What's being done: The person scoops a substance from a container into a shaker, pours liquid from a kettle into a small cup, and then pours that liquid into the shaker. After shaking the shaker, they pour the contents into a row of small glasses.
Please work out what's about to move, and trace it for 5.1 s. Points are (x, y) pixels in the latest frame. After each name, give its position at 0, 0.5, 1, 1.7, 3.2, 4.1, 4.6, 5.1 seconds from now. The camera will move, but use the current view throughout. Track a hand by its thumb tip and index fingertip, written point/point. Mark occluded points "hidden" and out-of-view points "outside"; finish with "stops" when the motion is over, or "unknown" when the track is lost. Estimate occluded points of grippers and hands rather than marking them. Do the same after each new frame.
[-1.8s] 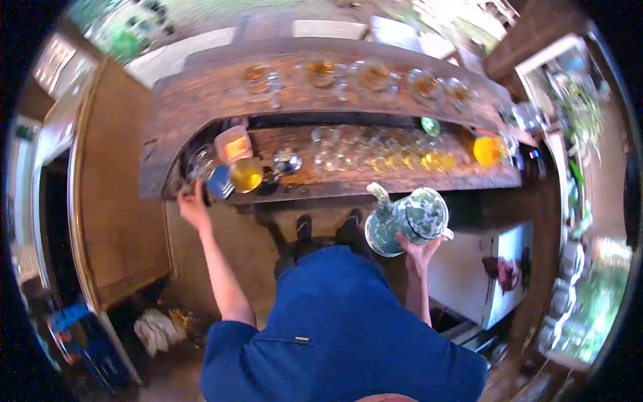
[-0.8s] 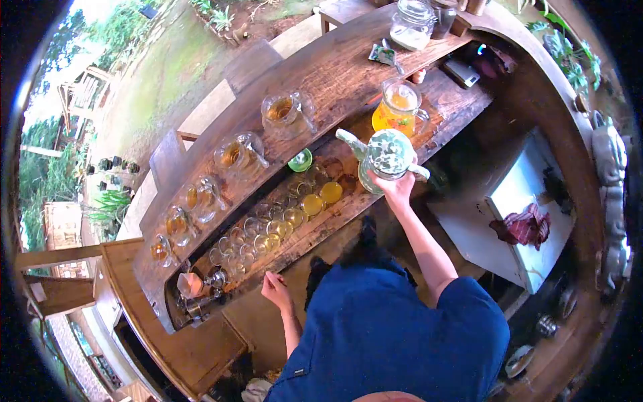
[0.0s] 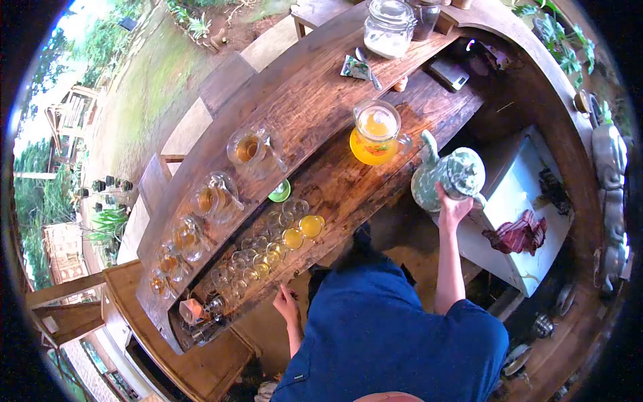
green and white mottled kettle: (448, 178) (435, 123) (426, 109) stops
steel shaker strainer lid: (215, 304) (215, 304) (215, 304) (215, 304) (194, 333) (198, 337) stops
left hand: (282, 285)/(294, 292) (284, 289)/(293, 294) (282, 299)/(290, 305) (224, 336)/(218, 345) (215, 334)/(194, 326) (219, 339)/(204, 324) (220, 334)/(205, 323) (217, 331)/(205, 320)
right hand: (437, 183)/(458, 176) (422, 123)/(447, 114) (424, 108)/(427, 101) (423, 177)/(437, 162) (191, 343)/(184, 333) (192, 345)/(188, 344) stops

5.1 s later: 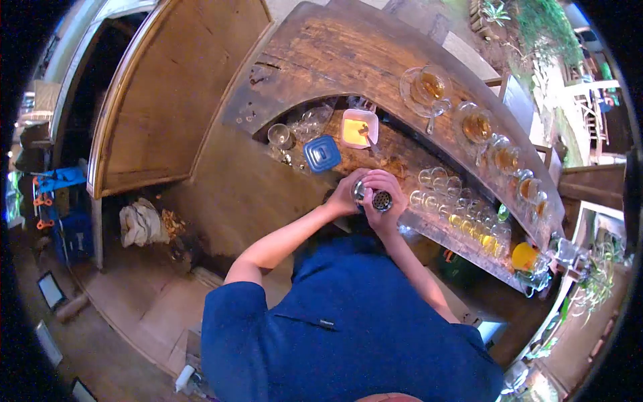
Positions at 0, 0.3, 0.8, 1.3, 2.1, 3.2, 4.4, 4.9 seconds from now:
steel cocktail shaker: (365, 193) (368, 191) (371, 193) (342, 185) (392, 197) (430, 324) (456, 397) (474, 387)
steel shaker strainer lid: (378, 199) (384, 195) (387, 199) (339, 180) (392, 196) (424, 323) (451, 396) (470, 384)
small steel shaker cap: hidden hidden hidden (389, 191) (407, 206) hidden hidden (468, 385)
left hand: (373, 201)/(371, 174) (376, 204)/(373, 171) (379, 193)/(371, 173) (369, 202)/(349, 176) (391, 202)/(387, 177) (442, 314)/(438, 312) (453, 393)/(448, 392) (476, 392)/(471, 390)
right hand: (368, 186)/(370, 183) (371, 188)/(374, 184) (377, 191)/(383, 189) (386, 195)/(397, 181) (378, 211)/(409, 201) (418, 348)/(436, 333) (447, 401)/outside (459, 381)/(462, 387)

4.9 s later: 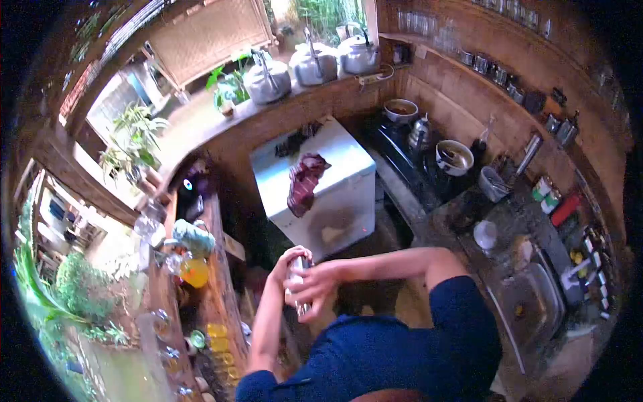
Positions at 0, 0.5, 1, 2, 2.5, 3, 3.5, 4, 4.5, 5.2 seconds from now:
steel cocktail shaker: (299, 276) (269, 242) (250, 242) (264, 242) (288, 256) (315, 274) (349, 313) (372, 320) (358, 306) (270, 232)
steel shaker strainer lid: (301, 297) (270, 271) (259, 262) (267, 254) (288, 263) (312, 289) (347, 325) (370, 342) (356, 333) (273, 263)
small steel shaker cap: (303, 310) (271, 286) (264, 273) hidden hidden hidden hidden (371, 351) (358, 345) (276, 279)
left hand: (301, 256)/(307, 262) (268, 226)/(275, 236) (248, 217)/(257, 227) (264, 225)/(270, 227) (290, 243)/(300, 239) (297, 270)/(310, 275) (334, 287)/(345, 291) (351, 293)/(361, 299) (342, 275)/(351, 282) (266, 197)/(278, 212)
right hand: (312, 312)/(310, 328) (273, 264)/(263, 269) (256, 246)/(245, 247) (270, 265)/(254, 259) (289, 269)/(279, 269) (315, 299)/(312, 306) (357, 331)/(356, 338) (385, 335)/(387, 335) (364, 341)/(364, 339) (284, 264)/(271, 280)

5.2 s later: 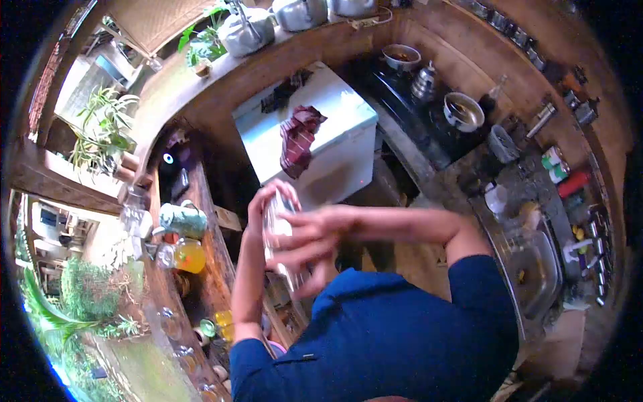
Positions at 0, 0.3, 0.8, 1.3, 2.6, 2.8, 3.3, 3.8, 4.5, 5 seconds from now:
steel cocktail shaker: (281, 229) (284, 239) (286, 237) (319, 258) (395, 324) (394, 322) (368, 306) (304, 260) (249, 200) (255, 225)
steel shaker strainer lid: (291, 268) (295, 271) (295, 263) (327, 284) (403, 357) (396, 340) (375, 324) (309, 270) (261, 230) (274, 254)
small steel shaker cap: (297, 287) (303, 284) (303, 273) (334, 294) (409, 371) (399, 347) (382, 331) (335, 300) (268, 245) (284, 267)
left hand: (268, 183)/(286, 199) (264, 208)/(281, 215) (271, 201)/(286, 210) (301, 223)/(314, 231) (384, 298)/(392, 295) (362, 290)/(374, 294) (343, 272)/(355, 275) (291, 231)/(304, 233) (241, 165)/(260, 172) (243, 187)/(262, 194)
right hand: (303, 265)/(295, 294) (283, 242)/(284, 250) (293, 245)/(286, 261) (324, 274)/(333, 288) (394, 341)/(401, 368) (411, 355)/(424, 368) (384, 339)/(397, 355) (317, 284)/(319, 291) (271, 238)/(267, 255) (271, 241)/(258, 261)

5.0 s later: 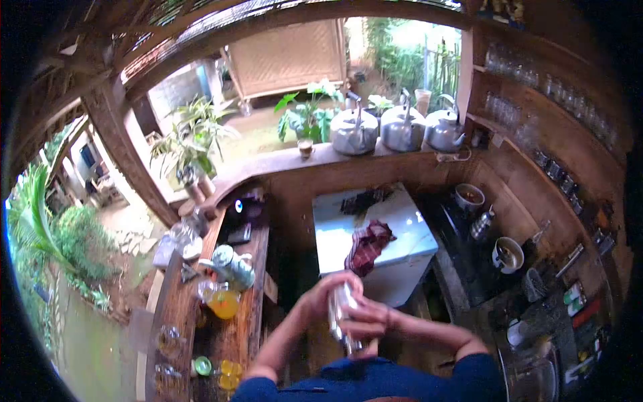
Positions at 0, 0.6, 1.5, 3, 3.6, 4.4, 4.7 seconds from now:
steel cocktail shaker: (344, 310) (361, 307) (403, 383) outside (324, 380) (319, 354) (306, 319)
steel shaker strainer lid: (351, 337) (365, 331) (408, 399) outside outside (333, 380) (316, 345)
small steel shaker cap: (355, 349) (368, 342) outside outside outside (342, 396) (320, 359)
left hand: (344, 277)/(355, 288) (365, 282)/(372, 296) (399, 351)/(405, 358) (363, 381)/(370, 388) (317, 354)/(332, 362) (305, 326)/(318, 336) (315, 292)/(329, 302)
right hand: (348, 327)/(344, 338) (368, 350)/(361, 346) (405, 398)/outside outside (339, 389)/(327, 391) (333, 362)/(332, 341) (314, 378)/(300, 362)

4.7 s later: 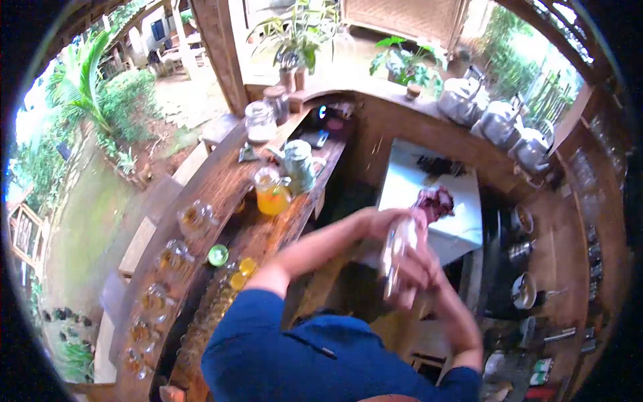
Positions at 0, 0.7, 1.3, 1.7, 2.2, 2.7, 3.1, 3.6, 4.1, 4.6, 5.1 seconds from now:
steel cocktail shaker: (401, 248) (413, 330) (401, 393) (412, 394) (435, 373) (433, 384) (403, 399) (408, 399) (414, 359) (428, 297) (435, 239)
steel shaker strainer lid: (397, 279) (405, 365) outside outside (418, 388) (412, 401) outside outside (413, 375) (429, 320) (435, 268)
small steel shaker cap: (394, 295) (401, 386) outside outside (410, 396) outside outside outside (415, 382) (431, 333) (437, 286)
left hand: (415, 224)/(419, 241) (441, 298)/(439, 307) (414, 374)/(414, 378) (447, 368)/(439, 373) (442, 357)/(438, 366) (441, 376)/(437, 373) (402, 364)/(403, 373) (413, 365)/(412, 372) (425, 328)/(427, 339) (436, 266)/(438, 279) (442, 210)/(444, 223)
right hand: (380, 315)/(387, 293) (407, 333)/(394, 340) outside outside outside outside outside outside (408, 390)/(424, 377) (422, 326)/(434, 313) (428, 266)/(428, 261)

